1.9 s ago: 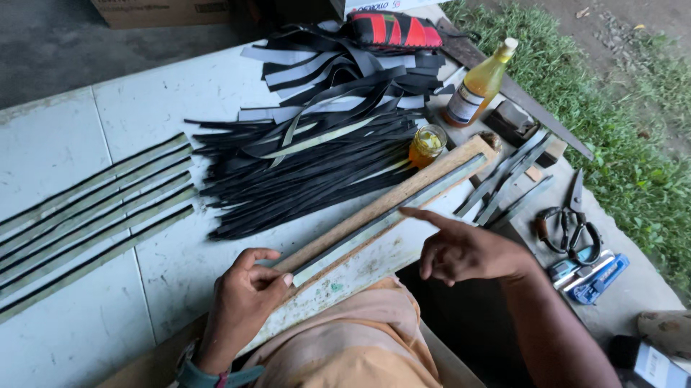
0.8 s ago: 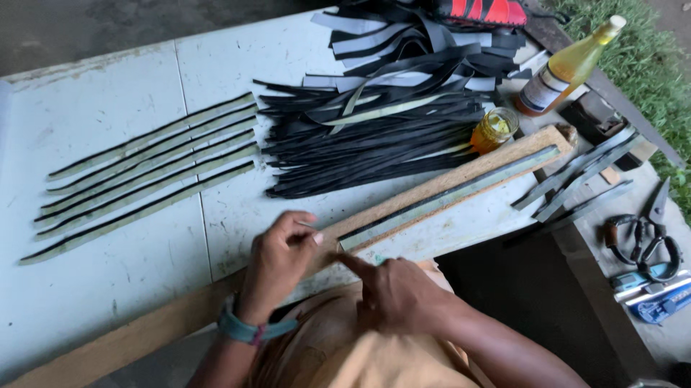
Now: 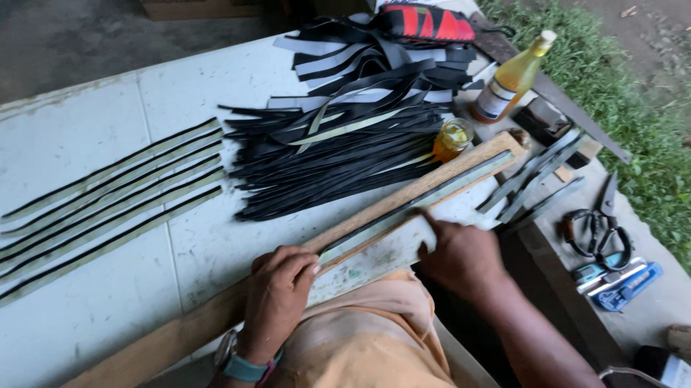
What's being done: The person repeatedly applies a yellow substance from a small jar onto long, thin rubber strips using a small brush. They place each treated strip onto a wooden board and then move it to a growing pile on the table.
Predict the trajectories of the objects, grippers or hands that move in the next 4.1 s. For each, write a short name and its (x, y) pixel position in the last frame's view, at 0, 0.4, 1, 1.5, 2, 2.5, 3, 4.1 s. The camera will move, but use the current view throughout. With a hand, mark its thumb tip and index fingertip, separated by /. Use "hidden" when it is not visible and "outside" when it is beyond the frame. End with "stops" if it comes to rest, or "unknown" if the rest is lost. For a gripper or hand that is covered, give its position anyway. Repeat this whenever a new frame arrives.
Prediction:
long black and pale green rubber strip: (416, 205) (446, 201) (442, 201) (446, 205) (402, 204) (266, 203) (121, 250) (96, 266)
left hand: (315, 266)/(314, 260) (327, 257)/(319, 238) (336, 253)/(319, 211) (341, 245)/(326, 203) (280, 229)/(268, 202) (126, 248)/(105, 234) (7, 299)/(1, 299) outside
right hand: (420, 245)/(413, 206) (394, 258)/(376, 188) (385, 221)/(348, 164) (390, 219)/(357, 153) (369, 213)/(333, 158) (315, 196)/(280, 161) (290, 184)/(262, 144) (206, 203)/(203, 157)

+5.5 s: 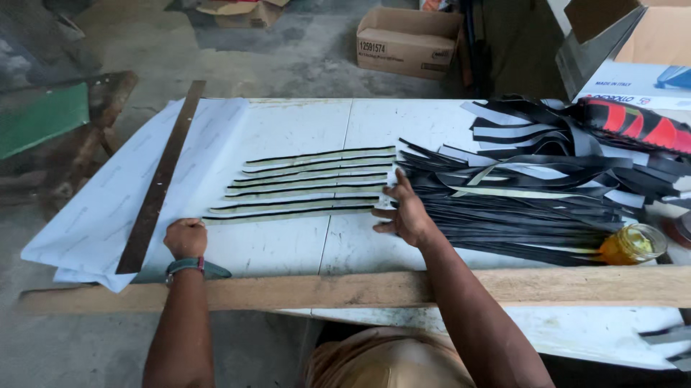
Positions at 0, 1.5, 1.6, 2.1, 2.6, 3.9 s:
left hand: (201, 217)/(199, 216) (192, 207)/(199, 220) (208, 204)/(215, 218) (455, 233)/(465, 229) (547, 315)/(549, 270) (592, 351)/(608, 337)
right hand: (392, 190)/(398, 172) (403, 183)/(397, 169) (414, 184)/(407, 167) (470, 216)/(501, 171) (561, 246)/(559, 220) outside

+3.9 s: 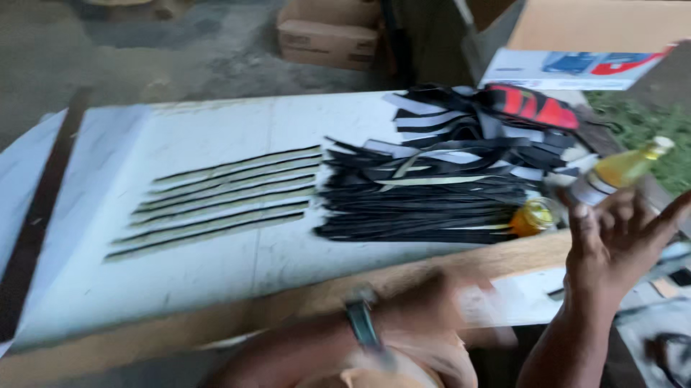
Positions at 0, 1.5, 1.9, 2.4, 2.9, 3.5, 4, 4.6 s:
long black and pale green rubber strip: (441, 181) (477, 241) (456, 267) (446, 268) (443, 273) (454, 269) (456, 268) (462, 266)
left hand: (493, 323)/(504, 308) (400, 242)/(397, 231) (354, 290)/(354, 285) (354, 292)/(343, 287) (357, 296)/(352, 294) (349, 295)/(347, 288) (343, 294)/(339, 283) (348, 296)/(343, 283)
right hand: (589, 208)/(679, 191) (576, 243)/(580, 206) (585, 235)/(598, 209) (588, 216)/(626, 186) (500, 226)/(507, 205) (600, 251)/(588, 203) (578, 275)/(580, 225) (517, 303)/(509, 241)

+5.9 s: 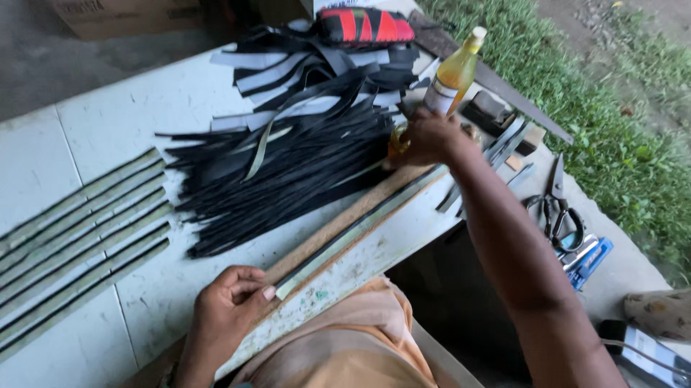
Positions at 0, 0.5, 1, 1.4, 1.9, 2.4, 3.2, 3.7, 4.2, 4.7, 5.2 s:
long black and pale green rubber strip: (365, 224) (363, 223) (366, 222) (364, 223) (370, 223) (362, 226) (372, 226) (286, 235) (94, 295) (79, 318) (79, 318)
long black and pale green rubber strip: (289, 105) (289, 105) (289, 105) (289, 105) (289, 105) (289, 105) (289, 105) (289, 105) (289, 105) (289, 105) (326, 98)
left hand: (272, 290)/(265, 277) (264, 289)/(254, 275) (263, 288)/(250, 271) (259, 291)/(244, 273) (243, 290)/(236, 275) (262, 304)/(253, 289) (265, 302)/(253, 284) (132, 294)/(113, 266) outside outside (275, 126)/(269, 133)
right hand: (388, 173)/(401, 144) (433, 198)/(408, 151) (411, 266)/(392, 199) (365, 301)/(335, 228) (314, 340)/(290, 269) (330, 320)/(302, 257) (394, 242)/(387, 186) (311, 229)/(265, 189) (246, 220)/(205, 177) (324, 213)/(302, 175) (348, 230)/(333, 187)

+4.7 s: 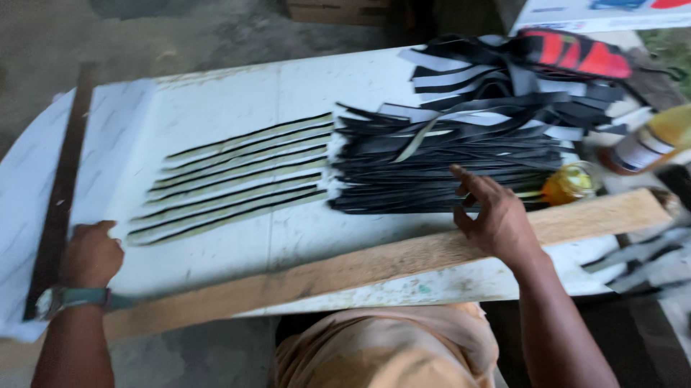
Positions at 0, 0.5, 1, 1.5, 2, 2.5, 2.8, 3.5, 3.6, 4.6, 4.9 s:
long black and pale green rubber strip: (453, 112) (500, 103) (540, 94) (498, 274) (523, 255) (516, 237) (525, 229) (507, 238) (510, 232) (523, 228) (529, 230)
left hand: (117, 236)/(116, 218) (434, 119)/(426, 123) (469, 95)/(464, 97) (383, 267)/(393, 256) (388, 278)/(391, 269) (401, 255)/(387, 251) (405, 253)/(391, 250) (401, 254)/(395, 245) (403, 252)/(400, 241) (387, 257)/(383, 247) (389, 258)/(386, 247)
right hand: (460, 209)/(454, 167) (477, 233)/(480, 187) (544, 185)/(597, 136) (495, 280)/(478, 226) (683, 240)/(675, 207) (661, 198)/outside outside (563, 191)/(574, 168) (581, 197)/(586, 166) (647, 245)/(683, 192) (604, 265)/(625, 198)

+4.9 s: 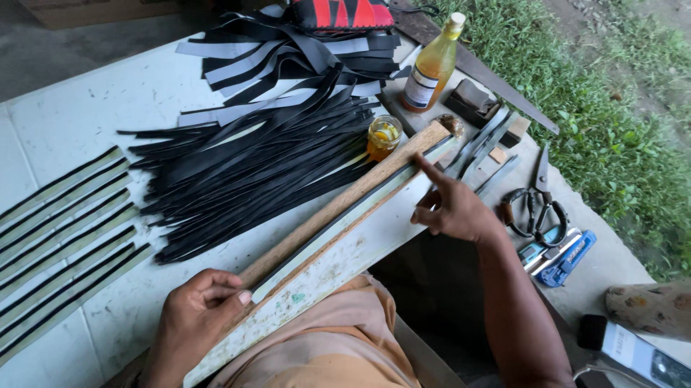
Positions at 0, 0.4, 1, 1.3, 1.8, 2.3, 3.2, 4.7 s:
long black and pale green rubber strip: (354, 218) (354, 214) (347, 218) (349, 215) (356, 212) (356, 214) (349, 217) (182, 265)
left hand: (247, 297)/(241, 286) (244, 299)/(237, 289) (236, 297)/(234, 288) (239, 295)/(232, 283) (236, 301)/(224, 284) (237, 303)/(222, 285) (220, 310)/(210, 297) outside
right hand: (422, 219)/(419, 154) (379, 261)/(366, 191) (385, 171)/(383, 147) (386, 165)/(383, 145) (386, 203)/(373, 165) (317, 338)/(282, 252) (304, 330)/(276, 276) (250, 236)/(204, 207)

